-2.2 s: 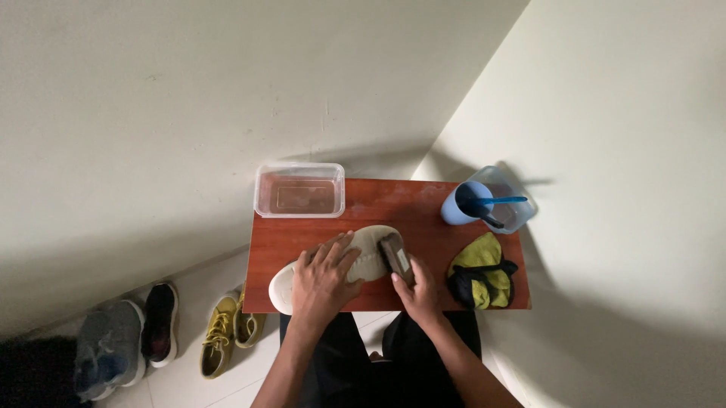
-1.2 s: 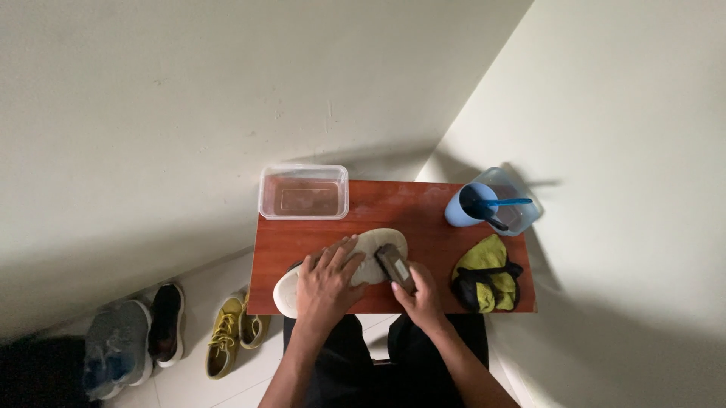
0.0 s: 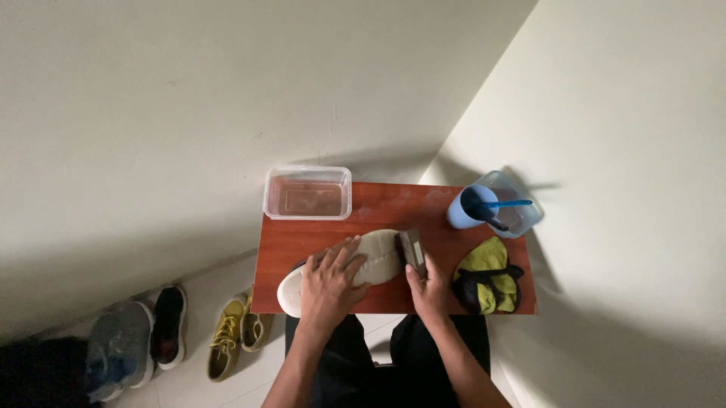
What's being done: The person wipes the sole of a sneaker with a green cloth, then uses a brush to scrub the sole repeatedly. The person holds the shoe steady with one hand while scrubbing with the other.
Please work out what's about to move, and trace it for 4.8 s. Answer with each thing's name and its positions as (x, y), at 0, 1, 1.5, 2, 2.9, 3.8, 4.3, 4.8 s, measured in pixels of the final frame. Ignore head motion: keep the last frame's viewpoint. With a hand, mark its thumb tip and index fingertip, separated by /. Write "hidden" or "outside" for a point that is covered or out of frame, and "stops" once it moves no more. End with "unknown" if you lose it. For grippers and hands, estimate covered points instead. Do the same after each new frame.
brown scrubbing brush: (412, 252) (403, 257) (403, 260) (406, 256) (410, 257) (404, 243) (406, 256) (398, 270)
right hand: (409, 267)/(418, 250) (399, 273)/(411, 257) (402, 276)/(408, 260) (403, 271)/(407, 257) (407, 269)/(411, 258) (401, 259)/(404, 244) (400, 270)/(415, 250) (394, 286)/(405, 262)

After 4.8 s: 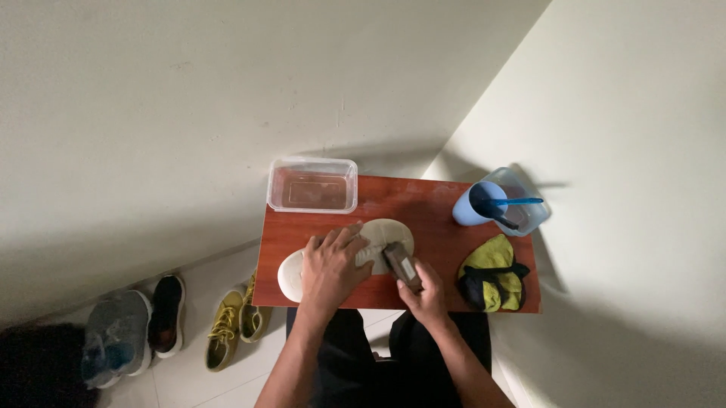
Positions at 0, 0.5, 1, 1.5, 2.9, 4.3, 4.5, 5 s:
brown scrubbing brush: (402, 265) (419, 248) (407, 252) (414, 247) (410, 249) (413, 242) stops
left hand: (368, 265)/(365, 247) (368, 260)/(364, 242) (355, 272)/(363, 239) (354, 273)/(362, 242) (359, 277)/(367, 249) (367, 285)/(373, 263) stops
right hand: (397, 282)/(409, 258) (413, 262)/(432, 247) (405, 266)/(422, 246) (411, 260)/(428, 243) (411, 262)/(422, 243) (412, 257)/(423, 237) (412, 253)/(422, 234) (415, 250)/(428, 233)

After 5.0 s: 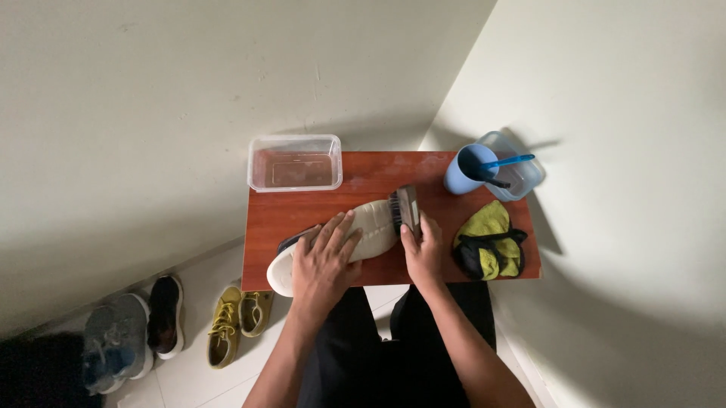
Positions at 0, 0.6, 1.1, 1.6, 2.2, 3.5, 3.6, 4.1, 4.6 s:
dark sneaker with white sole: (334, 243) (330, 236) (330, 237) (332, 240) (332, 244) (329, 236) (329, 235) (327, 230) (328, 228)
brown scrubbing brush: (406, 212) (403, 224) (408, 217) (395, 231) (400, 222) (399, 221) (405, 218) (398, 226) (407, 218)
left hand: (355, 258)/(358, 235) (353, 251)/(353, 222) (353, 251)/(353, 223) (353, 254)/(354, 225) (356, 259)/(359, 236) (353, 249)/(352, 221) (352, 250)/(352, 220) (350, 246)/(350, 215) (351, 244)/(349, 214)
right hand: (406, 224)/(419, 206) (403, 237)/(412, 217) (406, 233)/(419, 215) (395, 247)/(405, 225) (399, 238)/(409, 214) (395, 240)/(411, 218) (403, 232)/(418, 214) (398, 242)/(409, 219) (405, 234)/(419, 216)

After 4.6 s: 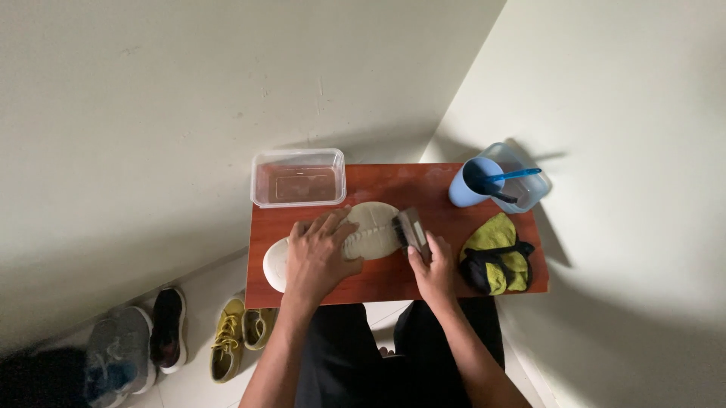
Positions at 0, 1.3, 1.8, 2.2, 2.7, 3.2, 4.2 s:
dark sneaker with white sole: (332, 245) (335, 260) (333, 252) stops
brown scrubbing brush: (412, 232) (400, 228) (406, 224) (398, 242) (409, 227) stops
left hand: (356, 261)/(354, 230) (361, 273)/(362, 249) (359, 263)/(358, 237) (358, 262)/(354, 233) (359, 262)/(356, 234) (361, 270)/(361, 247) (360, 259)/(359, 239)
right hand: (410, 248)/(424, 230) (401, 243)/(413, 220) (409, 237)/(417, 219) (397, 258)/(408, 234) (407, 242)/(420, 224) (403, 246)/(413, 222) (402, 247)/(414, 226)

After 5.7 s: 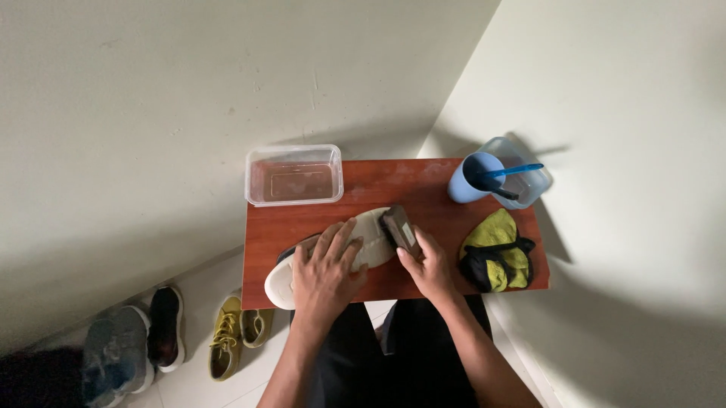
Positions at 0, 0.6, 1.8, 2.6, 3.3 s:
brown scrubbing brush: (400, 231) (396, 216) (404, 242) (400, 234) (402, 250)
left hand: (360, 264)/(359, 243) (359, 261)/(357, 241) (360, 253)/(355, 235) (367, 253)/(359, 233) (362, 247)/(358, 231)
right hand: (397, 247)/(409, 222) (389, 232)/(403, 212) (392, 259)/(420, 241) (389, 249)/(412, 238) (390, 264)/(421, 251)

